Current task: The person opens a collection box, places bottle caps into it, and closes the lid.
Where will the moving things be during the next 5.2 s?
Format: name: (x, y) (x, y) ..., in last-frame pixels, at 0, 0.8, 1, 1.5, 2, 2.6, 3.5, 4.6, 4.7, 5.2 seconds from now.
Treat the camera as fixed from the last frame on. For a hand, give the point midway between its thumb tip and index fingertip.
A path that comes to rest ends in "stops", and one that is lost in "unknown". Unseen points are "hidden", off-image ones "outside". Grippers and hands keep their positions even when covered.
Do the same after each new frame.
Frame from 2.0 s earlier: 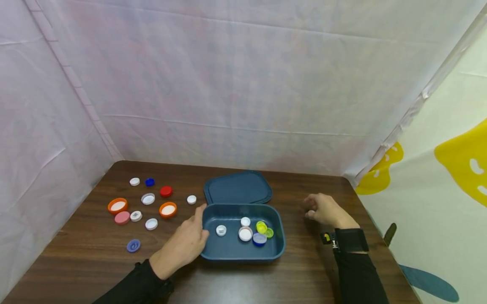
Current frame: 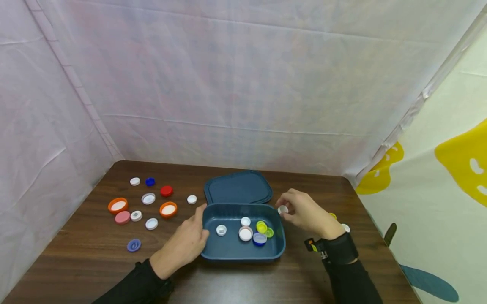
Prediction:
small white bottle cap: (282, 209) (264, 226) stops
small yellow bottle cap: (333, 215) (333, 215) (333, 215) (333, 215) (333, 215) (333, 215) (325, 217) (288, 207) (284, 208) (265, 221)
right hand: (277, 211) (263, 222) (263, 221) (271, 214) (289, 207) (321, 212) (319, 217) (283, 208) (278, 209) (259, 224)

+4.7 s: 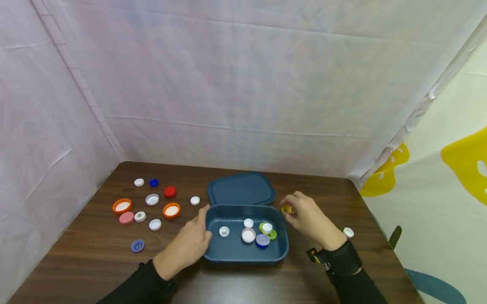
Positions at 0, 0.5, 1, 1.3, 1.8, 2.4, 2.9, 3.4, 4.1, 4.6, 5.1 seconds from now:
small yellow bottle cap: (287, 209) (268, 222) (256, 226) stops
small white bottle cap: (348, 232) (348, 232) (348, 232) (348, 232) (348, 232) hidden hidden hidden (328, 225) (303, 217) (271, 219)
right hand: (281, 211) (261, 225) (260, 227) (263, 225) (278, 215) (311, 216) (335, 219) (336, 226) (321, 222) (296, 216) (264, 220)

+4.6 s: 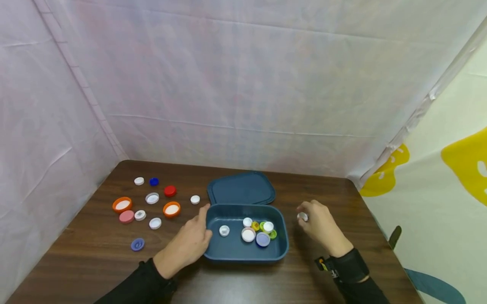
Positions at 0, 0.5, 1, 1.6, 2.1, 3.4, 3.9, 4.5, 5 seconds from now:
small white bottle cap: (303, 217) (271, 219) (262, 233) stops
left hand: (208, 217) (208, 217) (208, 217) (208, 217) (208, 217) (208, 214) (198, 197) (200, 201) (198, 203)
right hand: (296, 215) (264, 220) (252, 229) (257, 224) (274, 213) (276, 216) stops

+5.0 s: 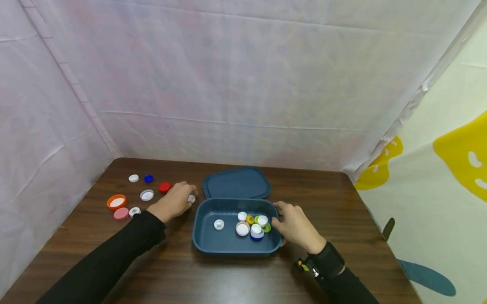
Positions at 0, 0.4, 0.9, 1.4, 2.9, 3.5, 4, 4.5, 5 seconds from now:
small white bottle cap: (191, 198) (190, 195) (214, 205) (225, 228) (205, 241) stops
large orange cap with white liner: (166, 206) (166, 206) (166, 206) (166, 206) (170, 203) (171, 203) (190, 201) (220, 226) (220, 237)
left hand: (193, 200) (193, 196) (215, 207) (227, 225) (173, 202) (175, 203) (196, 202) (225, 228) (228, 232)

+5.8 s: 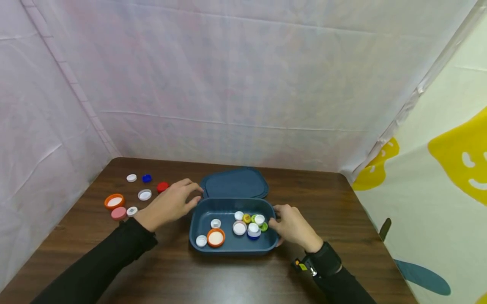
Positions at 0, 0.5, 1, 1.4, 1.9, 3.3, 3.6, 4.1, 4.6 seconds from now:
red bottle cap: (163, 187) (166, 189) (168, 191) (171, 193) (176, 193) (229, 232) (244, 243) stops
left hand: (200, 197) (182, 189) (173, 194) (175, 195) (181, 195) (233, 231) (232, 230) (226, 222) (212, 202)

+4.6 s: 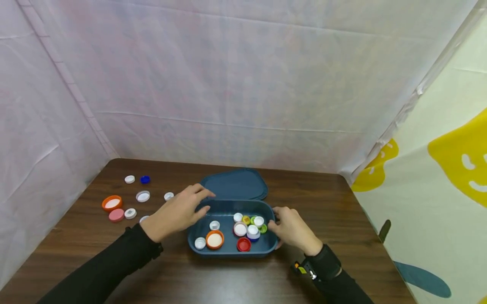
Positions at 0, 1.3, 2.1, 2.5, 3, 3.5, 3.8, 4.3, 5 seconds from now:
small white bottle cap: (169, 196) (172, 199) (174, 198) (184, 195) (211, 208) (226, 230) (230, 240) stops
left hand: (210, 204) (176, 200) (178, 200) (190, 198) (215, 213) (231, 232) (232, 236) (227, 229) (202, 199)

